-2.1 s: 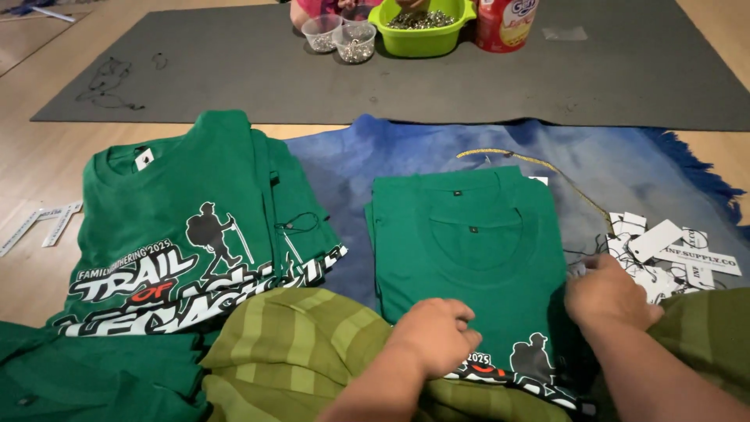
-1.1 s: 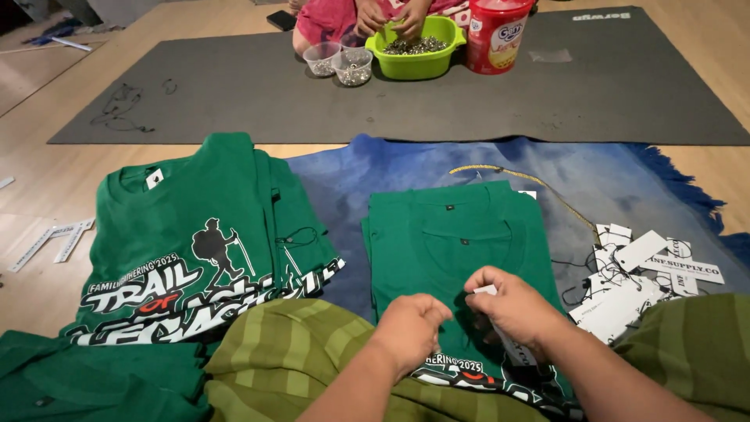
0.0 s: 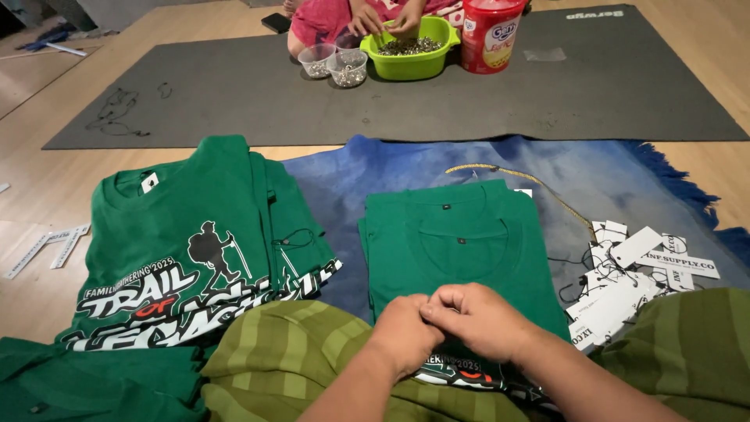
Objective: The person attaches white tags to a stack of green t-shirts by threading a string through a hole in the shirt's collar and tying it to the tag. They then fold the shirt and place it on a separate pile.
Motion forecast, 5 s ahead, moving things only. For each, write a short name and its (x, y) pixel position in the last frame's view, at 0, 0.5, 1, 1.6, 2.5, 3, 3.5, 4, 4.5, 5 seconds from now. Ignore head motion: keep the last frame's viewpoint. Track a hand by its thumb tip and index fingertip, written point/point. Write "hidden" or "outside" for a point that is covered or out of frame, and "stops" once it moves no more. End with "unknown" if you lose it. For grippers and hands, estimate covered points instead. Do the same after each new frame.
white hang tag with black string: (483, 316) (489, 324) (502, 336) (517, 351) (549, 329) (567, 316) (571, 316) (570, 299) (570, 284) (570, 284)
green printed t-shirt: (466, 284) (466, 284) (466, 284) (466, 284) (466, 284) (466, 284) (466, 284) (477, 277) (475, 266) (479, 267)
left hand: (434, 333)/(439, 326) (434, 313)/(443, 314) (446, 327)/(446, 326) (427, 304)/(434, 308) (438, 310)/(439, 329) (428, 298)/(434, 316) (440, 294)/(436, 312) (459, 247)/(460, 245) (466, 233)/(462, 228) (469, 234)/(467, 241)
right hand: (429, 311)/(437, 329) (483, 245)/(451, 284) (438, 278)/(423, 320) (458, 298)/(458, 305) (480, 288)/(478, 267) (442, 309)/(436, 310) (457, 301)/(454, 306) (494, 246)/(494, 247) (486, 240)/(486, 237) (486, 235)/(484, 231)

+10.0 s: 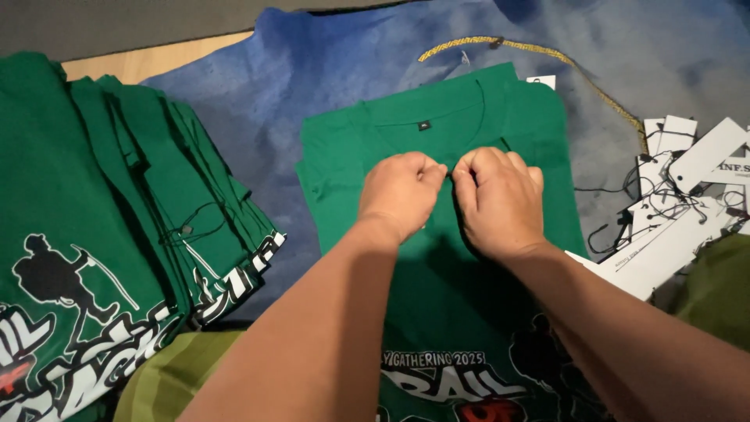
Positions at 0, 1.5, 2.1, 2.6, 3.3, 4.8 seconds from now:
white hang tag with black string: (586, 264) (586, 264) (586, 264) (586, 264) hidden (475, 230)
green printed t-shirt: (448, 272) (445, 270) (447, 272) (447, 271) (447, 273) (442, 296)
left hand: (436, 174)/(433, 191) (435, 184)/(438, 186) (434, 184)/(439, 186) (436, 172)/(433, 184) (431, 171)/(429, 183) (395, 298)/(406, 286)
right hand: (459, 174)/(464, 181) (453, 175)/(458, 178) (452, 178)/(457, 184) (452, 178)/(456, 180) (457, 179)/(459, 185) (483, 259)/(493, 200)

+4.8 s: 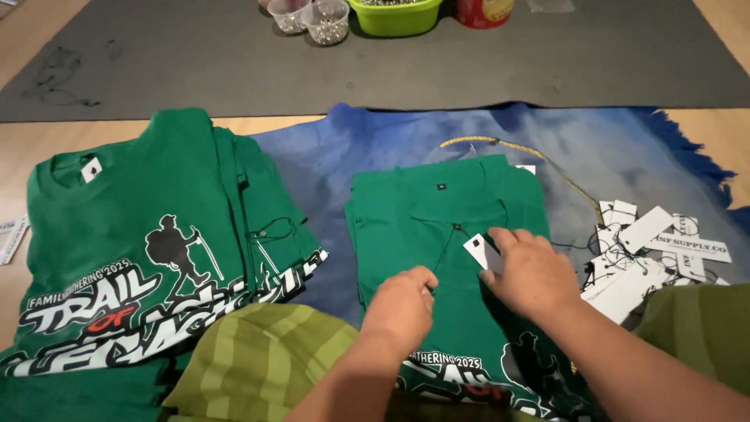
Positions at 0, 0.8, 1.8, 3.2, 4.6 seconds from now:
white hang tag with black string: (483, 254) (478, 253) (469, 250) (460, 256) (455, 243)
left hand: (421, 295)/(430, 289) (422, 333)/(441, 323) (408, 295)/(418, 288) (431, 341)/(446, 328) (449, 299)/(452, 302)
right hand: (489, 275)/(497, 231) (491, 294)/(507, 275) (479, 269)/(484, 270) (457, 266)/(464, 281) (453, 243)/(463, 252)

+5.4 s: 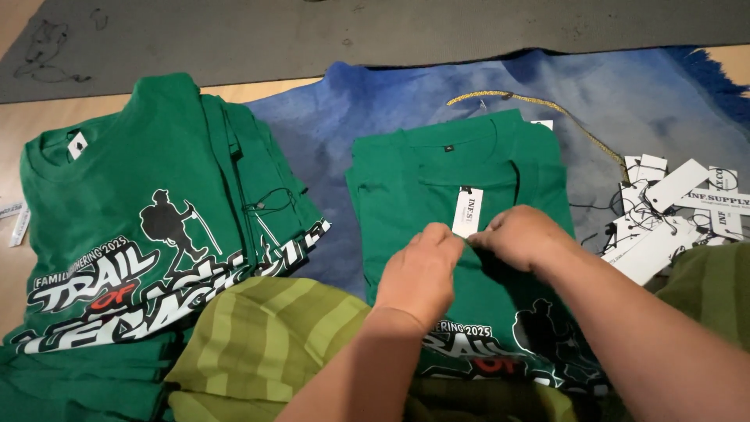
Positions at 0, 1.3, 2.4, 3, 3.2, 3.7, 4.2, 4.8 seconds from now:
white hang tag with black string: (468, 212) (460, 208) (461, 212) (378, 178) (277, 157) (64, 116) (96, 143) (96, 143)
green printed t-shirt: (471, 270) (469, 267) (465, 271) (399, 257) (290, 234) (91, 205) (121, 217) (111, 211)
left hand: (444, 255)/(454, 260) (375, 173)/(384, 157) (398, 259)/(386, 250) (312, 212)/(316, 202) (193, 199)/(200, 187) outside (78, 276)/(66, 270) (30, 279)/(36, 272)
right hand: (476, 243)/(486, 249) (525, 200)/(527, 179) (512, 271)/(522, 261) (421, 211)/(419, 180) (303, 190)/(303, 156) (109, 160)/(107, 133) (149, 237)/(174, 203) (183, 260)/(216, 232)

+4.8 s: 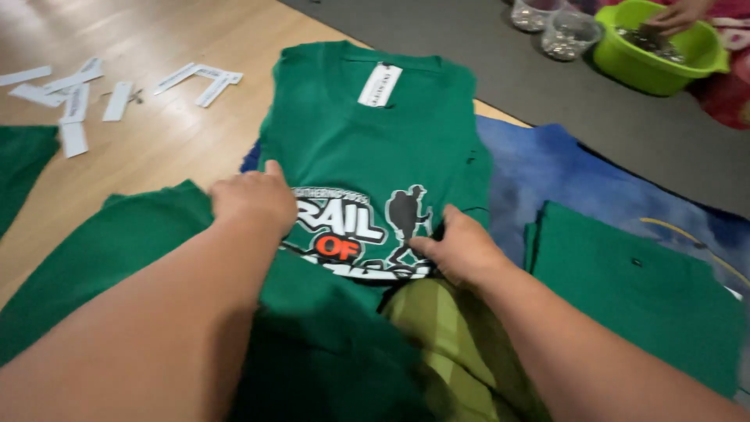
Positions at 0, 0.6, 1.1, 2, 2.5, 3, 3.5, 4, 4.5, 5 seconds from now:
green printed t-shirt: (369, 164) (379, 176) (381, 185) stops
green printed t-shirt: (627, 311) (627, 311) (627, 311) (644, 347) (671, 373) outside outside stops
left hand: (275, 182)/(266, 173) (348, 258)/(323, 222) (603, 398)/(605, 366) (602, 409)/(592, 412) outside outside outside outside stops
right hand: (409, 245)/(437, 233) (601, 419)/(577, 352) outside outside outside outside outside outside outside outside

